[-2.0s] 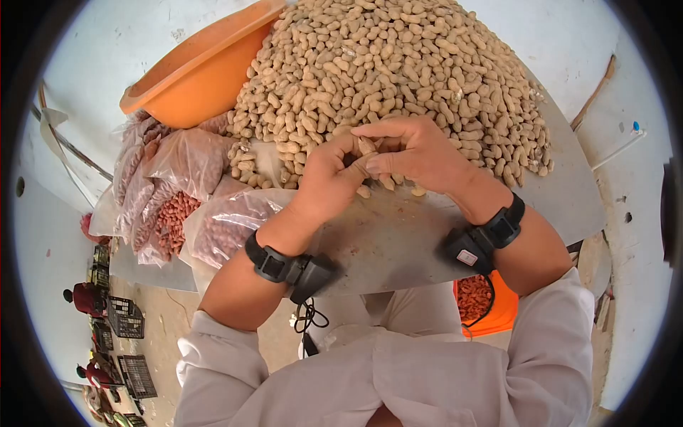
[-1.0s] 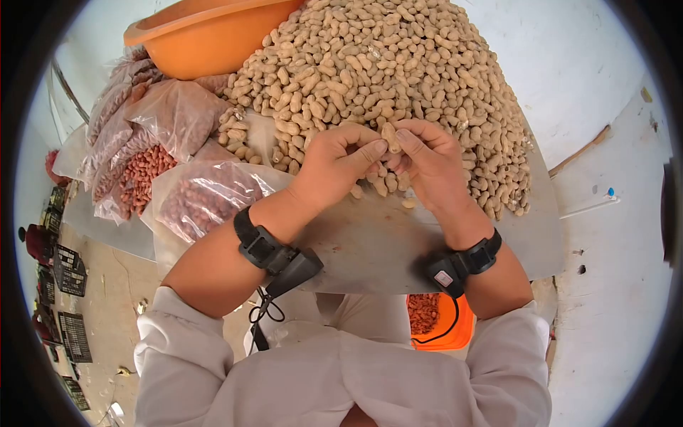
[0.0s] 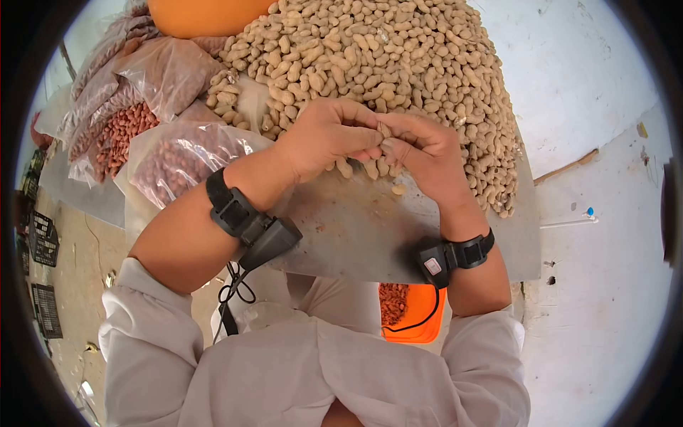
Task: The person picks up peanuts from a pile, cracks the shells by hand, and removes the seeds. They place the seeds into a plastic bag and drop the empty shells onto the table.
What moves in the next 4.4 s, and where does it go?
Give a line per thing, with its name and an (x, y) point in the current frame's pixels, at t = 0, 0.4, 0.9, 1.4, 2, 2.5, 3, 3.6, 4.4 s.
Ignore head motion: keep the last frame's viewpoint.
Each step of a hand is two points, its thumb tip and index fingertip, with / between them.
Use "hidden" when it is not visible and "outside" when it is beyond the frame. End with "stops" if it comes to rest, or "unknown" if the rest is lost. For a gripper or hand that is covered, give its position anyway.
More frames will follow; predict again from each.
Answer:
peanut pod: (384, 133) (379, 129) (372, 136) (373, 133) (378, 130) (391, 117) (369, 124) (344, 194) (344, 194)
left hand: (373, 134)/(377, 132) (374, 131)/(377, 130) (368, 132)/(372, 134) (374, 128)/(375, 132) (376, 115)/(378, 128) (367, 109)/(378, 118) (361, 112)/(368, 125) (332, 82)/(349, 86) (335, 82)/(352, 88)
right hand: (388, 145)/(379, 121) (380, 139)/(373, 121) (374, 138)/(365, 125) (377, 133)/(368, 121) (386, 128)/(376, 114) (400, 116)/(391, 104) (384, 132)/(377, 117) (361, 172)/(354, 161) (345, 173)/(340, 166)

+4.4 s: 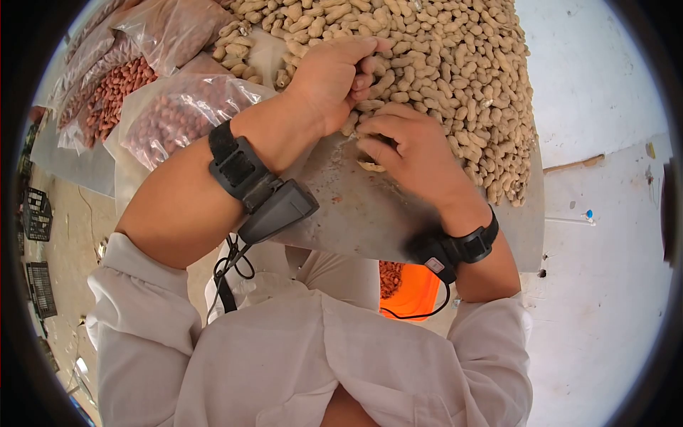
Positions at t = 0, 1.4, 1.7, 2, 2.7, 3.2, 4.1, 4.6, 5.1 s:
peanut pod: hidden (416, 90) (413, 96) (413, 95) (405, 95) (404, 95) (401, 163) stops
small peanut pod: (421, 164) (421, 164) (421, 164) (421, 164) (421, 164) (421, 164) (420, 162) (427, 93) (419, 87)
left hand: (370, 40)/(387, 50) (417, 91)/(420, 90) (416, 98)/(415, 97) (409, 93)/(409, 93) (394, 77)/(407, 86) (394, 83)/(400, 93) (384, 77)/(398, 80) (420, 95)/(422, 95) (420, 91)/(423, 90)
right hand: (372, 141)/(366, 132) (423, 102)/(419, 79) (421, 109)/(416, 91) (425, 98)/(419, 89) (428, 105)/(425, 95) (424, 107)/(421, 97) (430, 166)/(434, 154) (437, 99)/(439, 93) (429, 100)/(428, 88)

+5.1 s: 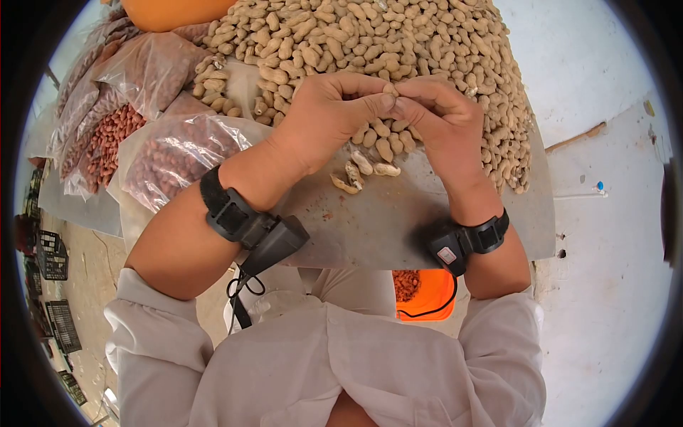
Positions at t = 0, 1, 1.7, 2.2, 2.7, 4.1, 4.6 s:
small peanut pod: (391, 91) (387, 109) (388, 110) (389, 101) (379, 102) (379, 181) (379, 181)
peanut pod: hidden hidden hidden hidden hidden (381, 150) (397, 101)
left hand: (388, 96)/(393, 94) (384, 110)/(386, 109) (382, 107)/(387, 109) (380, 95)/(390, 94) (368, 95)/(377, 108) (369, 106)/(379, 110) (386, 97)/(392, 93)
right hand: (400, 103)/(397, 91) (394, 124)/(392, 110) (391, 123)/(383, 99) (402, 105)/(398, 89) (393, 114)/(391, 95) (394, 155)/(380, 148) (403, 102)/(391, 89)

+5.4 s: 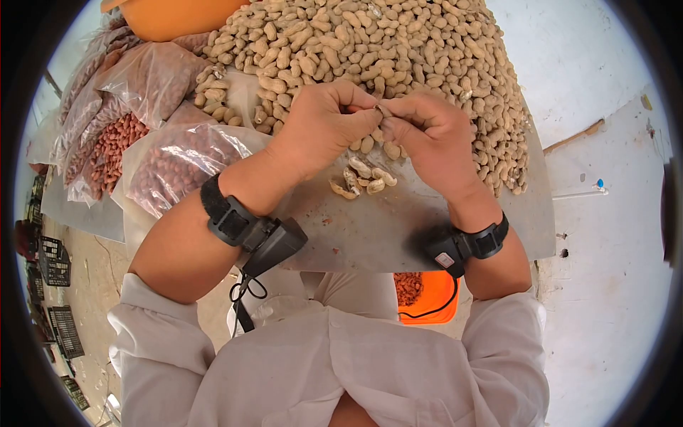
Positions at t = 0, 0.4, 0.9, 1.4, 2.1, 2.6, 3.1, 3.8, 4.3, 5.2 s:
peanut pod: (384, 111) (388, 101) (371, 110) (372, 109) (374, 182) stops
peanut pod: hidden hidden hidden hidden hidden (392, 135) (386, 99) (385, 102) (383, 110) (382, 118)
handful of red peanut seeds: hidden hidden (347, 122) (348, 127) (325, 112) (331, 112) (337, 109) (347, 104) (348, 111) (350, 125)
left hand: (375, 114)/(379, 112) (373, 103)/(378, 101) (362, 100)/(368, 110) (364, 105)/(368, 117) (342, 75)/(358, 80) (354, 81)/(367, 85) (379, 102)/(386, 100) (383, 105)/(387, 100) (378, 106)/(381, 109) (363, 97)/(368, 111)
right hand: (390, 124)/(385, 111) (395, 106)/(388, 94) (385, 118)/(382, 106) (385, 116)/(383, 104) (395, 155)/(393, 146) (403, 143)/(405, 134) (395, 116)/(399, 105) (391, 116)/(388, 98) (387, 117)/(383, 109) (402, 114)/(387, 103)

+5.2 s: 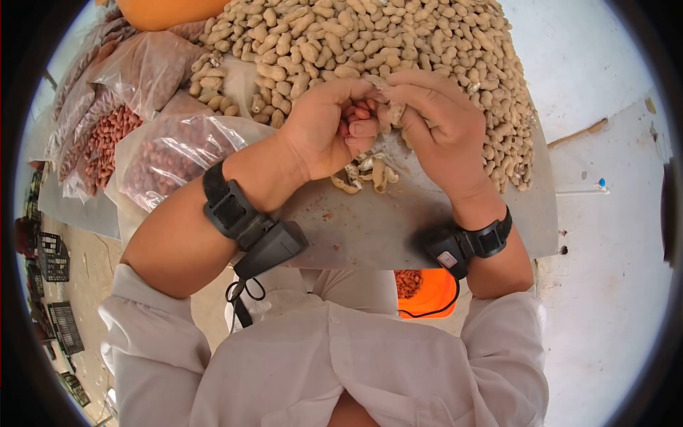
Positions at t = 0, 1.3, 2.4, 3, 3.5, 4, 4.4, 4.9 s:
peanut pod: (391, 108) (364, 204) stops
peanut pod: hidden (408, 134) (395, 95) (389, 94) (388, 102) (390, 100) (400, 95) (398, 109)
handful of red peanut seeds: (354, 114) hidden (357, 98) (352, 91) (353, 96) (353, 101) (353, 106) (353, 111)
left hand: (369, 86)/(374, 100) (386, 131)/(388, 134) (401, 104)/(410, 86) (391, 93)/(396, 93) (391, 95)/(395, 100) (388, 91)/(391, 99) (384, 87)/(391, 95) (367, 79)/(375, 99)
right hand: (411, 104)/(396, 92) (414, 141)/(419, 131) (406, 100)/(391, 103) (394, 111)/(387, 80) (393, 112)/(383, 89) (395, 104)/(385, 84) (408, 93)/(394, 79) (398, 106)/(395, 91)

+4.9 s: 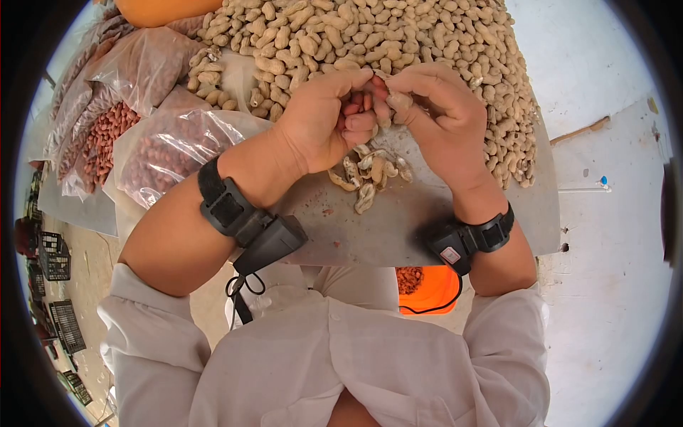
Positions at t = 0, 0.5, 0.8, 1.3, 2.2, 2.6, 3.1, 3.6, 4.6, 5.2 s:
peanut pod: (399, 102) (406, 118) (397, 153) (397, 170) stops
peanut pod: hidden hidden hidden hidden (381, 100) (398, 80) (393, 81) (392, 93) (395, 105) (365, 149)
handful of red peanut seeds: (353, 105) (338, 89) (331, 84) (333, 85) (335, 86) (345, 85) (358, 84) (361, 91) (358, 113) (338, 92)
left hand: (368, 72)/(375, 92) (351, 62)/(370, 69) (346, 54)/(361, 62) (347, 55)/(366, 63) (354, 58)/(366, 65) (385, 82)/(393, 74) (390, 85)/(398, 77) (389, 96)/(397, 95) (374, 92)/(370, 105) (355, 70)/(374, 66)
right hand: (400, 99)/(396, 83) (400, 123)/(393, 113) (409, 150)/(386, 145) (393, 133)/(379, 127) (393, 109)/(388, 95) (414, 84)/(404, 68) (404, 91)/(402, 80) (392, 101)/(383, 80) (389, 118)/(388, 93) (395, 140)/(392, 135)

